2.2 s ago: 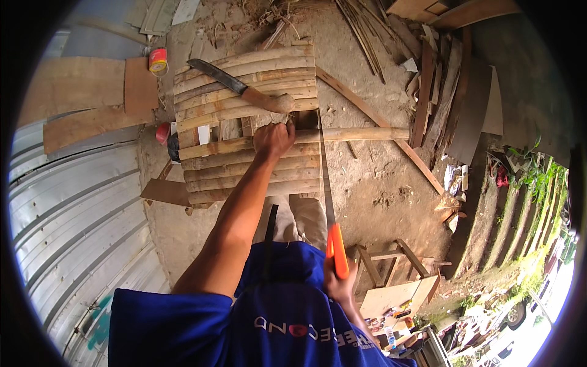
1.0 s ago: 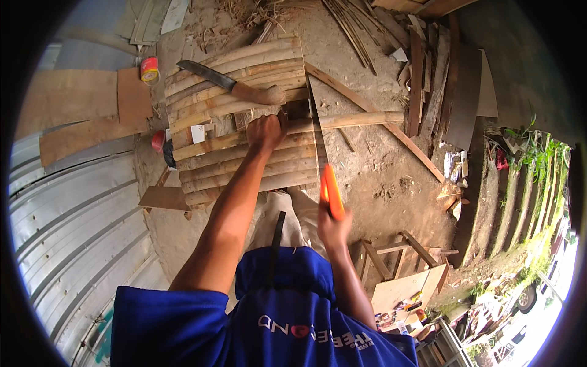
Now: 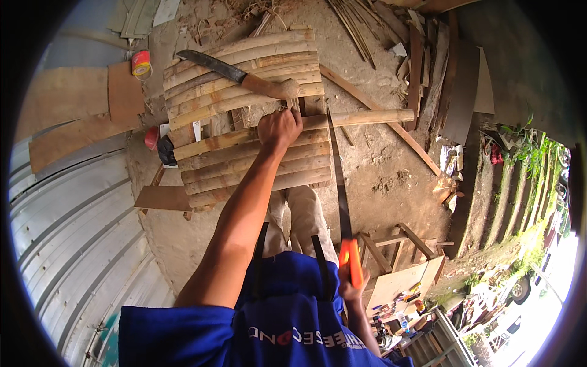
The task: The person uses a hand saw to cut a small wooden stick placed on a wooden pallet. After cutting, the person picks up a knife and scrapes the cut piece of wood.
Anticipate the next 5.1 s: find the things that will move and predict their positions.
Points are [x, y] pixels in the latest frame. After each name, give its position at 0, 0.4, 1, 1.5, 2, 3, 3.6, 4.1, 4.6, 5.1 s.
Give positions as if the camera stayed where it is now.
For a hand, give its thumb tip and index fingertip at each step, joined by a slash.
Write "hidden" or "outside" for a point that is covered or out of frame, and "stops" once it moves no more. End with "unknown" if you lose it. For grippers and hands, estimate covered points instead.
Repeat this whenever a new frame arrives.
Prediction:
hand saw with orange handle: [343, 204] [339, 187] [343, 201] [341, 175] [334, 115] [345, 194] [350, 181] [344, 173] [343, 207] [339, 212]
left hand: [296, 112]/[287, 124] [296, 112]/[287, 124] [298, 109]/[289, 123] [297, 110]/[289, 123] [297, 114]/[289, 126] [300, 106]/[289, 120] [313, 111]/[290, 124] [312, 114]/[289, 123] [306, 108]/[291, 124] [308, 110]/[293, 124]
right hand: [342, 260]/[342, 267] [339, 240]/[339, 250] [345, 257]/[344, 263] [344, 232]/[344, 246] [340, 160]/[340, 173] [351, 250]/[348, 256] [353, 234]/[350, 240] [342, 222]/[342, 227] [340, 252]/[341, 253] [333, 263]/[336, 265]

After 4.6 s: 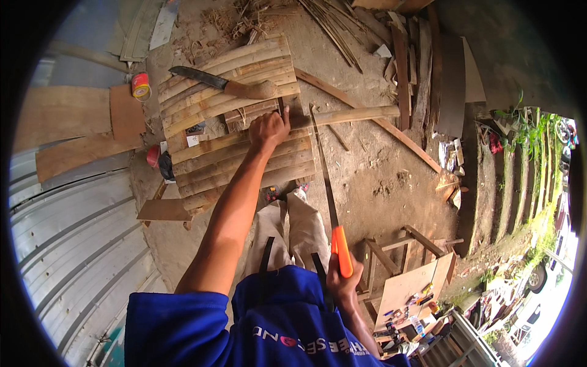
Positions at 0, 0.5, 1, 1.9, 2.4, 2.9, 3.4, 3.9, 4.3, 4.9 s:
hand saw with orange handle: [330, 198] [328, 205] [326, 207] [323, 156] [322, 121] [320, 126] [319, 144] [318, 144] [324, 184] [330, 214]
long bamboo slat: [291, 124] [290, 124] [291, 124] [292, 122] [291, 120] [286, 127] [290, 141] stops
left hand: [287, 108]/[277, 126] [290, 111]/[278, 127] [289, 110]/[279, 129] [287, 114]/[276, 127] [291, 116]/[274, 125] [296, 133]/[275, 126] [282, 141]/[275, 128] [279, 117]/[266, 133] stops
right hand: [330, 244]/[333, 246] [326, 257]/[329, 260] [327, 261]/[327, 260] [323, 202]/[324, 204] [326, 160]/[326, 170] [324, 167]/[324, 178] [320, 193]/[320, 196] [321, 191]/[321, 198] [328, 238]/[333, 247] [334, 264]/[335, 269]

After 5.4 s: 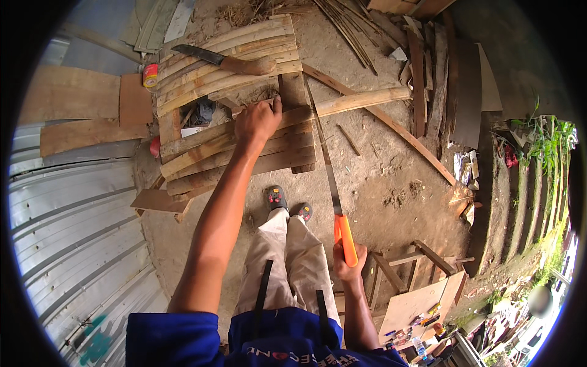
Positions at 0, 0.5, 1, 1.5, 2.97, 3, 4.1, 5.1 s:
hand saw with orange handle: [331, 179] [334, 199] [334, 171] [337, 172] [339, 149] [334, 128] [333, 114] [332, 140]
left hand: [279, 98]/[267, 116] [295, 100]/[278, 110] [294, 103]/[281, 104] [311, 105]/[297, 99] [298, 103]/[280, 119] [299, 101]/[279, 118] [292, 92]/[281, 114] [290, 93]/[280, 115]
right hand: [335, 245]/[338, 252] [332, 268]/[331, 271] [334, 238]/[336, 245] [337, 240]/[339, 245] [349, 217]/[348, 223] [346, 204]/[346, 210] [349, 190]/[350, 200] [332, 203]/[338, 206]

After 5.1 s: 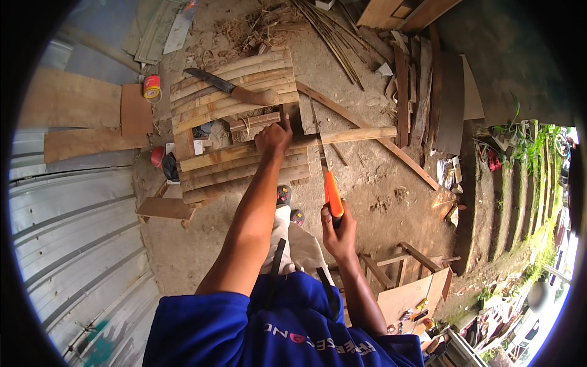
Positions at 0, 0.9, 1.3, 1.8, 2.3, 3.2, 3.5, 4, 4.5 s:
hand saw with orange handle: [324, 161] [331, 156] [333, 179] [319, 134] [334, 175] [322, 144] [335, 132] [376, 180] [365, 172]
long bamboo slat: [293, 141] [297, 152] [297, 154] [296, 154] [295, 154] [296, 141] [295, 141] [293, 137] [286, 130]
left hand: [288, 118]/[279, 135] [289, 128]/[279, 150] [288, 129]/[278, 152] [289, 131]/[281, 152] [291, 129]/[283, 151] [289, 126]/[280, 139] [288, 121]/[278, 142] [288, 121]/[278, 119] [286, 135]/[283, 125]
right hand: [324, 208]/[328, 210] [333, 195]/[336, 204] [338, 229]/[340, 233] [322, 182]/[325, 190] [337, 222]/[339, 232] [318, 176]/[322, 185] [334, 183]/[333, 193] [373, 236]/[373, 248] [368, 225]/[370, 230]

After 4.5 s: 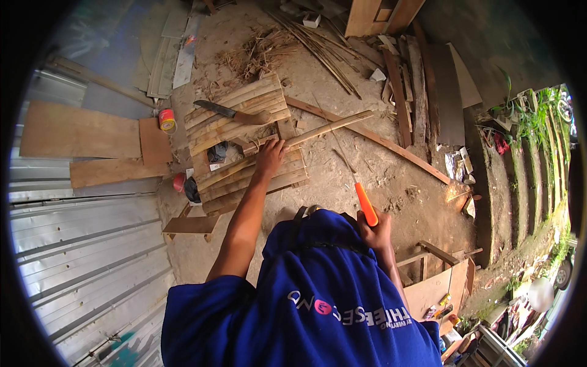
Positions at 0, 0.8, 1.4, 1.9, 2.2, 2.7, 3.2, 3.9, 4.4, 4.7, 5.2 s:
hand saw with orange handle: [350, 168] [337, 163] [367, 158] [341, 175] [341, 175] [321, 179] [321, 184] [327, 207] [329, 210] [321, 175] [323, 189]
long bamboo slat: [285, 144] [287, 152] [289, 149] [296, 165] stops
left hand: [286, 149]/[282, 140] [292, 156]/[286, 148] [291, 155]/[288, 148] [299, 171]/[300, 156] [303, 176]/[301, 155] [293, 150]/[279, 140] [285, 146]/[275, 147] [280, 143]/[276, 147] stops
right hand: [359, 214]/[363, 219] [341, 205]/[342, 213] [355, 212]/[349, 221] [338, 218]/[337, 227] [336, 222]/[338, 229] [323, 219]/[326, 228] [326, 221]/[326, 224] [335, 255]/[336, 256] [336, 250]/[337, 252] [329, 230]/[331, 234] [328, 232]/[329, 235]

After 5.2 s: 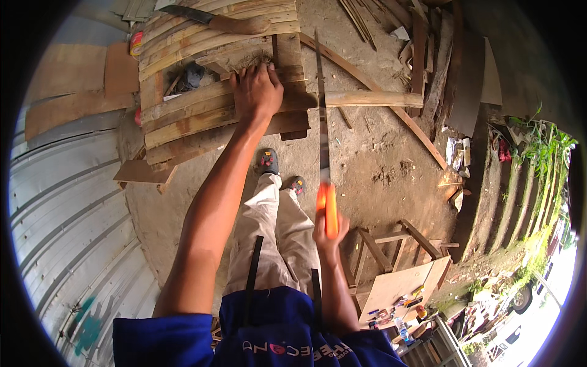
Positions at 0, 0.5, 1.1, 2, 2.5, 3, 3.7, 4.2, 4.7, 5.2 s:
hand saw with orange handle: [324, 147] [322, 178] [329, 149] [323, 111] [323, 100] [323, 105] [324, 113] [328, 114] [322, 120] [318, 126]
left hand: [272, 67]/[265, 71] [272, 70]/[266, 72] [270, 68]/[264, 72] [270, 68]/[264, 72] [269, 68]/[264, 71] [271, 70]/[266, 71] [271, 70]/[265, 69] [276, 69]/[270, 70] [283, 72]/[270, 68] [273, 75]/[267, 75]
right hand: [321, 210]/[322, 214] [319, 230]/[318, 231] [332, 218]/[332, 221] [323, 190]/[327, 195] [324, 177]/[328, 187] [325, 186]/[328, 193] [320, 181]/[323, 189] [326, 188]/[329, 196] [310, 185]/[313, 187] [315, 185]/[316, 185]

